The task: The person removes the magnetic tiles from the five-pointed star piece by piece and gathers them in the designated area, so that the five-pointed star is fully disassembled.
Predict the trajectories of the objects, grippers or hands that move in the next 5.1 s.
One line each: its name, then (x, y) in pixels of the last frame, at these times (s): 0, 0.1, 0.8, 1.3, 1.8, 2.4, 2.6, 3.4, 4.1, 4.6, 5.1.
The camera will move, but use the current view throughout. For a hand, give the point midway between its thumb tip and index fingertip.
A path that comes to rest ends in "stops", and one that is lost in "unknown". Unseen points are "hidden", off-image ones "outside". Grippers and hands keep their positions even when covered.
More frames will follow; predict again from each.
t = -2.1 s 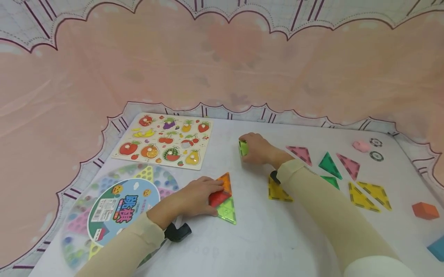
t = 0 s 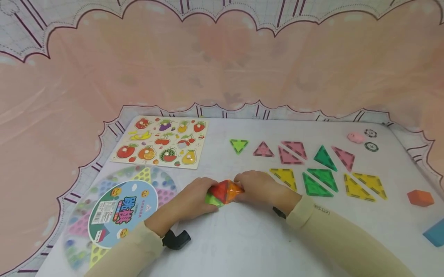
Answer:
light green triangular magnetic tile: (213, 199) (214, 199) (210, 194) (202, 194) (199, 181) (219, 152) stops
orange triangular magnetic tile: (232, 192) (233, 192) (234, 192) (236, 195) (237, 197) (237, 197) (237, 197) (237, 197) (236, 195) (237, 196) (251, 176)
left hand: (214, 196) (214, 195) (213, 192) (200, 192) (198, 178) (214, 151) (217, 148) (218, 175) (223, 194) stops
right hand: (230, 192) (228, 191) (226, 191) (227, 195) (229, 194) (229, 195) (229, 195) (229, 195) (228, 194) (231, 194) (245, 173)

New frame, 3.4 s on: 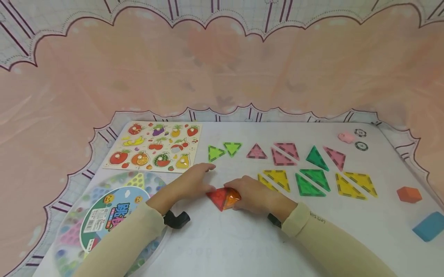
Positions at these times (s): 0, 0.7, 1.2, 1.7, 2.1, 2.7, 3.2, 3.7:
red triangular magnetic tile: (219, 197) (218, 195) (218, 194) (219, 194) (217, 192) (216, 177) (218, 172) (216, 172)
orange triangular magnetic tile: (231, 199) (230, 198) (231, 199) (244, 178) (243, 171) stops
left hand: (211, 178) (217, 197) (217, 196) (216, 196) (214, 194) (214, 178) (216, 172) (206, 168)
right hand: (223, 197) (222, 196) (225, 197) (238, 175) (237, 169) (241, 168) (247, 169) (267, 168)

